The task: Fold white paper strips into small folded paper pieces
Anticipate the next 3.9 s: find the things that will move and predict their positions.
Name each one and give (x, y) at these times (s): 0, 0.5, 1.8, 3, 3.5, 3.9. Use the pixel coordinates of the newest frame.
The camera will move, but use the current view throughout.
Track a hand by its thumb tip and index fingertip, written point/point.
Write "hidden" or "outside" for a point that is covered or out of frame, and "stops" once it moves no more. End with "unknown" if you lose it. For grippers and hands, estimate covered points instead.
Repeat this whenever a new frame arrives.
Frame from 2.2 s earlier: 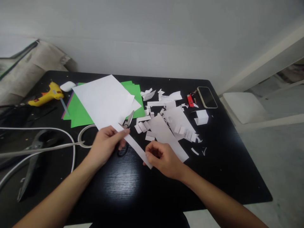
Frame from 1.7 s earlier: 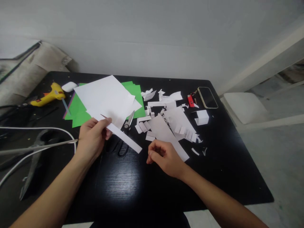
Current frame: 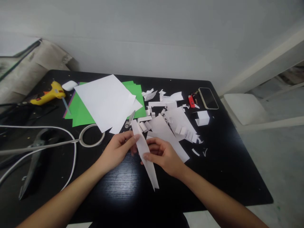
narrow folded white paper strip: (145, 154) (148, 151) (149, 150) (143, 146) (141, 148) (144, 149)
left hand: (140, 135)/(139, 146) (125, 127)/(120, 119) (127, 128)/(127, 128) (133, 137)/(134, 132) (135, 151)/(136, 147) (140, 152)/(142, 150)
right hand: (143, 156)/(144, 145) (145, 152)/(148, 135) (145, 151)/(151, 140) (145, 153)/(147, 149) (149, 156)/(146, 150) (144, 155)/(146, 150)

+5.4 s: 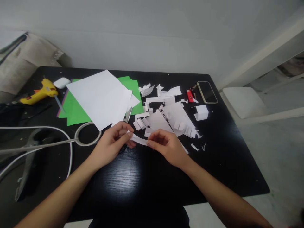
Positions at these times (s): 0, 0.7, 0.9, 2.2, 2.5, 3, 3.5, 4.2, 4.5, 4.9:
narrow folded white paper strip: (145, 142) (148, 164) (147, 166) (123, 104) (123, 107) (127, 109) stops
wide white paper strip: (161, 125) (161, 125) (161, 125) (161, 125) (164, 136) (164, 144) (149, 157) (141, 177) (139, 174) (128, 170)
left hand: (134, 132)/(134, 132) (140, 142)/(140, 134) (141, 140)/(140, 130) (106, 112)/(104, 104) (115, 118)/(109, 105) (121, 124)/(125, 122) (137, 134)/(143, 134) (141, 149)/(149, 146) (138, 141)/(147, 141) (140, 137)/(148, 137)
right hand: (145, 143)/(148, 141) (140, 153)/(144, 148) (142, 147)/(144, 143) (147, 146)/(146, 143) (161, 129)/(163, 122) (162, 128)/(162, 124) (153, 132)/(153, 136) (137, 154)/(148, 158) (136, 160)/(143, 154) (137, 151)/(142, 151)

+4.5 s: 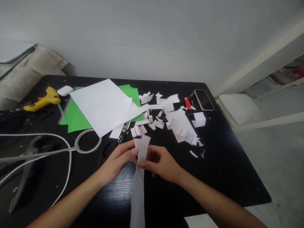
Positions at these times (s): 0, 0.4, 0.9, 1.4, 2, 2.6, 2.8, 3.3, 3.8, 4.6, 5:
wide white paper strip: (139, 182) (128, 178) (130, 178) (127, 177) (122, 187) (119, 186) stops
left hand: (138, 148)/(147, 148) (140, 144)/(148, 144) (145, 147)/(150, 152) (151, 155)/(146, 159) (146, 150)/(144, 159) (144, 153)/(141, 158) (143, 153)/(140, 159) (143, 154)/(140, 160) (144, 157)/(139, 162) stops
right hand: (136, 168)/(142, 161) (137, 159)/(142, 159) (142, 153)/(150, 152) (150, 147)/(151, 140) (144, 152)/(146, 149) (143, 158)/(144, 150) (142, 161)/(143, 151) (144, 159)/(145, 153) (143, 163)/(145, 157) stops

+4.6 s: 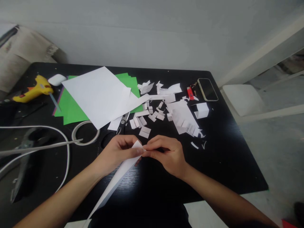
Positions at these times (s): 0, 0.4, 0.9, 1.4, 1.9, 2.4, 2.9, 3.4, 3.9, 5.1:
wide white paper strip: (117, 177) (117, 177) (116, 177) (120, 179) (122, 177) (125, 176) (144, 140) (131, 116) (126, 125) (136, 172)
left hand: (144, 149)/(140, 154) (144, 150)/(140, 154) (143, 145)/(138, 152) (140, 139)/(137, 153) (141, 140)/(139, 147) (144, 144)/(142, 151) (138, 151)/(135, 157) (114, 115)/(117, 117) (130, 133)/(134, 119) (146, 146)/(146, 141)
right hand: (143, 154)/(144, 150) (143, 154)/(144, 150) (143, 151)/(144, 147) (145, 148)/(147, 152) (146, 145)/(148, 150) (147, 144)/(150, 149) (169, 119)/(169, 127) (156, 130)/(158, 133) (144, 148)/(148, 146) (147, 141)/(149, 137)

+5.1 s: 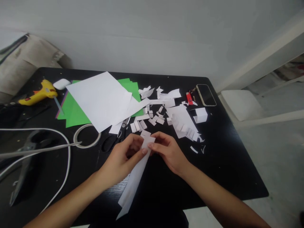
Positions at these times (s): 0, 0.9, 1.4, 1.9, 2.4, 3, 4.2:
wide white paper strip: (136, 175) (159, 179) (161, 173) (162, 173) (165, 174) stops
left hand: (146, 149)/(146, 144) (145, 150)/(146, 135) (146, 152)/(148, 143) (143, 150)/(147, 145) (143, 152)/(148, 146) stops
right hand: (147, 145)/(149, 140) (147, 145)/(146, 140) (147, 146)/(146, 140) (147, 146)/(147, 139) (147, 148)/(147, 140) (144, 153)/(147, 142) (145, 150)/(148, 141)

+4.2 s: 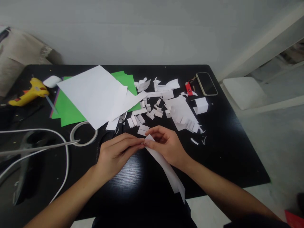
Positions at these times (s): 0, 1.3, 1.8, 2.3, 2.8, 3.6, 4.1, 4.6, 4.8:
wide white paper strip: (166, 167) (164, 167) (160, 167) (163, 171) (161, 169) (153, 158) (147, 153) (139, 148) (135, 144)
left hand: (141, 146)/(146, 142) (139, 144)/(138, 149) (138, 141)/(135, 148) (137, 139)/(135, 147) (138, 141)/(136, 145) (138, 134)/(137, 140) (128, 127)/(129, 133) (135, 134)/(133, 144) (129, 130)/(128, 136)
right hand: (142, 145)/(145, 135) (141, 146)/(144, 136) (143, 138)/(144, 142) (145, 135)/(141, 144) (140, 144)/(141, 150) (139, 143)/(138, 152) (141, 142)/(139, 150) stops

